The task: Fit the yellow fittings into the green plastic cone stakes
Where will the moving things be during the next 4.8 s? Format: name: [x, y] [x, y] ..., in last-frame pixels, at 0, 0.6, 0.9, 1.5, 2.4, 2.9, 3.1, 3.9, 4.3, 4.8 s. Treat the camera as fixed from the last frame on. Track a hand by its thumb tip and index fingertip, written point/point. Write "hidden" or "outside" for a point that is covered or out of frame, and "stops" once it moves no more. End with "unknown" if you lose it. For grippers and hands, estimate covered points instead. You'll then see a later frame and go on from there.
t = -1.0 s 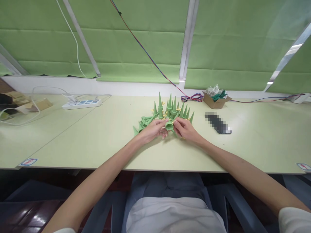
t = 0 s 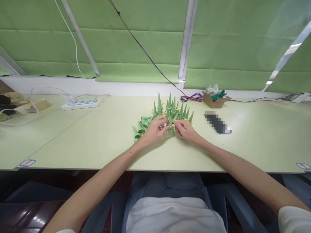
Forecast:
left hand: [174, 126]/[169, 130] [171, 118]/[169, 130] [172, 121]/[169, 131] [174, 128]/[170, 127] [174, 125]/[167, 127] [171, 119]/[172, 127] [171, 121]/[171, 127] [174, 127]/[170, 131] [171, 119]/[170, 122] [174, 121]/[170, 132]

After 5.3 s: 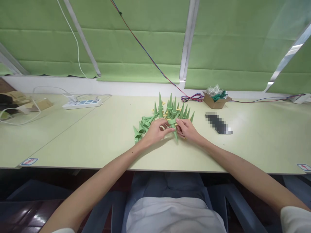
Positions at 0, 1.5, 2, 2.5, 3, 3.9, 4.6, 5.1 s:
left hand: [176, 129]/[170, 130] [171, 120]/[172, 128] [174, 127]/[169, 131] [174, 129]/[169, 134] [175, 127]/[169, 134] [175, 126]/[170, 131] [175, 128]/[169, 132] [173, 122]/[171, 128]
right hand: [175, 118]/[181, 130] [175, 120]/[178, 130] [174, 120]/[181, 132] [174, 124]/[183, 131] [174, 122]/[182, 131] [174, 123]/[181, 130] [174, 123]/[181, 131] [170, 127]/[179, 131]

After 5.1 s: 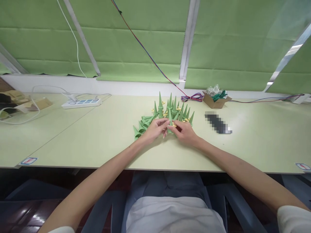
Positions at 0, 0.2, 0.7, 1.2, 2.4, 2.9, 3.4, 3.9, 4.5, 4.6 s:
left hand: [173, 122]/[171, 128] [172, 119]/[170, 130] [173, 122]/[171, 132] [173, 121]/[170, 131] [173, 123]/[169, 132] [173, 123]/[170, 132] [173, 123]/[170, 132] [169, 117]/[167, 127] [167, 122]/[165, 124] [167, 122]/[165, 124]
right hand: [170, 126]/[179, 131] [168, 130]/[177, 133] [168, 131]/[176, 134] [168, 131]/[177, 134] [168, 132]/[175, 134] [168, 132]/[175, 134] [168, 132]/[175, 133] [168, 128]/[178, 131] [179, 115]/[185, 123] [178, 118]/[185, 125]

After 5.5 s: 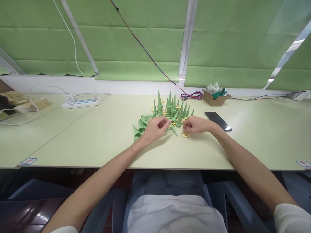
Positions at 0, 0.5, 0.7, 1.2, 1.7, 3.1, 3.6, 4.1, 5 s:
left hand: [171, 121]/[167, 127] [178, 141]/[179, 144] [180, 143]/[184, 144] [177, 134]/[179, 134] [168, 122]/[162, 113] [169, 129]/[169, 126] [170, 125]/[169, 122] [167, 124]/[167, 121] [170, 124]/[170, 122]
right hand: [185, 132]/[188, 133] [185, 134]/[187, 135] [183, 132]/[186, 133] [179, 123]/[182, 125] [177, 124]/[180, 126] [174, 121]/[175, 122] [174, 120]/[176, 122] [174, 120]/[175, 122] [173, 122]/[172, 122]

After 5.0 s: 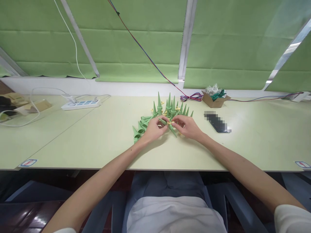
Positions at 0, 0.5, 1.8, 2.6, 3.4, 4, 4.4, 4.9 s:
right hand: [172, 124]/[172, 123] [172, 123]/[171, 124] [173, 122]/[176, 127] [173, 122]/[176, 127] [172, 122]/[181, 129] [172, 123]/[171, 123] [173, 122]/[177, 128] [173, 121]/[181, 129]

